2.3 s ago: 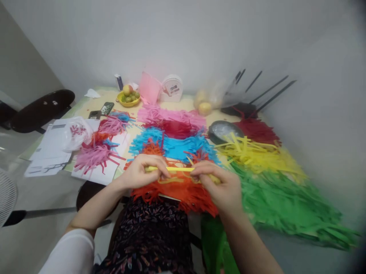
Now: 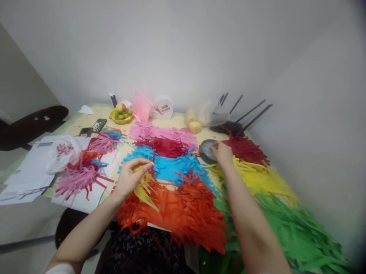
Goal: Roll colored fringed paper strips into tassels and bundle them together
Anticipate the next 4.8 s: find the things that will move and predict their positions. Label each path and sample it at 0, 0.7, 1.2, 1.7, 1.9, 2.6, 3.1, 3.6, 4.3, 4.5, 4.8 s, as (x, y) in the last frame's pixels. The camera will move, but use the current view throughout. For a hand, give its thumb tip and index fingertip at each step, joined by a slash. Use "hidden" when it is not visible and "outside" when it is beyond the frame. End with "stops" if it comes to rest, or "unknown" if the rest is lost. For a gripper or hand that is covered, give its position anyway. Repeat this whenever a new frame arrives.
yellow fringed paper strip: (144, 186) (143, 200) (142, 211) (142, 219) (142, 218) (140, 205) (82, 140) (95, 140) (111, 140) stops
left hand: (152, 165)/(152, 166) (154, 188)/(155, 189) (153, 196)/(152, 198) (153, 201)/(152, 200) (151, 197)/(152, 195) (151, 191)/(152, 190) (88, 130)/(90, 131) (119, 133)/(119, 133) (258, 190)/(254, 189) (258, 201)/(252, 200) (269, 210)/(257, 201)
right hand: (208, 146)/(209, 147) (154, 187)/(160, 188) (153, 198)/(154, 195) (154, 196)/(154, 195) (153, 199)/(153, 194) (158, 187)/(160, 191) (159, 189)/(157, 182) (263, 196)/(258, 197) (274, 189)/(275, 187) (291, 192)/(285, 188) (264, 188)/(262, 184)

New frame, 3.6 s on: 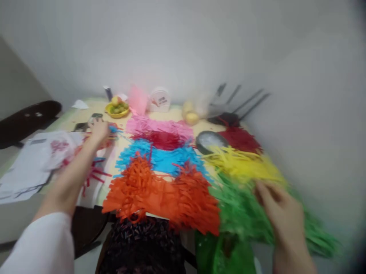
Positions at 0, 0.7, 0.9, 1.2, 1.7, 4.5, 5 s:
yellow fringed paper strip: (87, 135) (96, 138) stops
yellow fringed paper strip: hidden hidden hidden hidden (255, 159) (264, 158) (264, 140)
left hand: (113, 127)/(113, 127) (249, 176)/(245, 175) (248, 186)/(243, 185) (258, 193)/(248, 186) (258, 177)/(250, 167) (264, 150)/(263, 150) (254, 121)/(254, 121)
right hand: (253, 181)/(249, 181) (263, 174)/(265, 172) (278, 176)/(273, 173) (255, 174)/(253, 170) (257, 172)/(257, 169) (248, 173)/(248, 168) unknown

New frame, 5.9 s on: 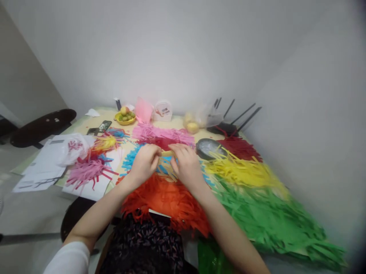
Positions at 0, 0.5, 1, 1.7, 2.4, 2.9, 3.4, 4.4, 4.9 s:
yellow fringed paper strip: (166, 156) (160, 163) (161, 165) (161, 170) (160, 175) (161, 172) stops
left hand: (157, 155)/(162, 157) (151, 160)/(156, 156) (141, 163)/(152, 159) (150, 175)/(150, 171) (155, 172)/(146, 173) (151, 168)/(147, 168) (144, 167)/(146, 171) (147, 164)/(150, 165) (151, 167)/(152, 167)
right hand: (171, 156)/(166, 147) (170, 164)/(163, 159) (178, 167)/(169, 161) (183, 171)/(173, 180) (164, 174)/(169, 178) (170, 174)/(173, 174) (178, 178)/(174, 178) (176, 172)/(172, 171) (172, 173)/(171, 171)

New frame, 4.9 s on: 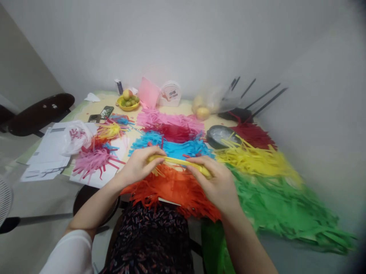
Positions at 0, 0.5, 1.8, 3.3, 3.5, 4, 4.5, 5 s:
yellow fringed paper strip: (176, 162) (178, 161) (176, 172) (179, 173) (181, 172) (179, 178) (176, 170) (171, 173)
left hand: (164, 160)/(165, 159) (164, 159)/(169, 160) (174, 170)/(170, 174) (169, 171)/(174, 170) (169, 171)/(174, 168) (171, 179)/(163, 180) (168, 172)/(172, 170) (162, 174)/(172, 175)
right hand: (189, 166)/(187, 164) (191, 164)/(188, 163) (182, 173)/(183, 184) (193, 180)/(186, 176) (194, 178)/(189, 178) (189, 181)/(192, 186) (191, 178)/(183, 174) (172, 176)/(170, 180)

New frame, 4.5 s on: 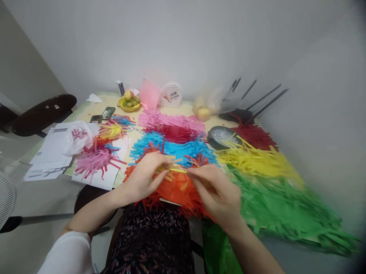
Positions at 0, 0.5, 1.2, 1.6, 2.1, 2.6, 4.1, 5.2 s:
yellow fringed paper strip: (178, 170) (173, 173) (179, 153) (163, 144) (165, 155) (163, 160) (170, 173) (169, 172)
left hand: (170, 171)/(174, 170) (164, 174)/(174, 175) (177, 147)/(178, 143) (152, 125)/(152, 126) (171, 136)/(170, 138) (171, 140)/(171, 142) (175, 160)/(177, 163) (176, 161)/(176, 159)
right hand: (193, 177)/(185, 173) (174, 175)/(172, 179) (176, 148)/(177, 146) (215, 126)/(212, 127) (215, 137)/(218, 135) (213, 130)/(215, 129) (178, 159)/(177, 163) (178, 157)/(176, 159)

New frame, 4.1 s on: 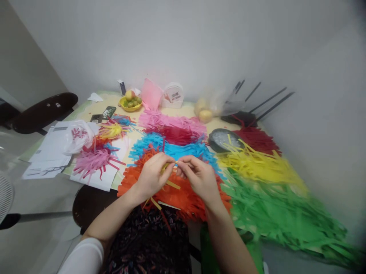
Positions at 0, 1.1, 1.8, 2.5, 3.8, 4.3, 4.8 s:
yellow fringed paper strip: (168, 177) (167, 176) (108, 168) hidden hidden hidden hidden
left hand: (174, 164)/(175, 167) (175, 165)/(174, 162) (97, 156)/(100, 153) (118, 153)/(118, 150) (328, 242)/(324, 238) (317, 237)/(303, 222) (318, 233)/(302, 220)
right hand: (177, 163)/(176, 166) (177, 161)/(175, 163) (166, 167)/(165, 158) (321, 212)/(308, 209) (334, 240)/(322, 230) (324, 231)/(319, 229) (320, 232)/(320, 229)

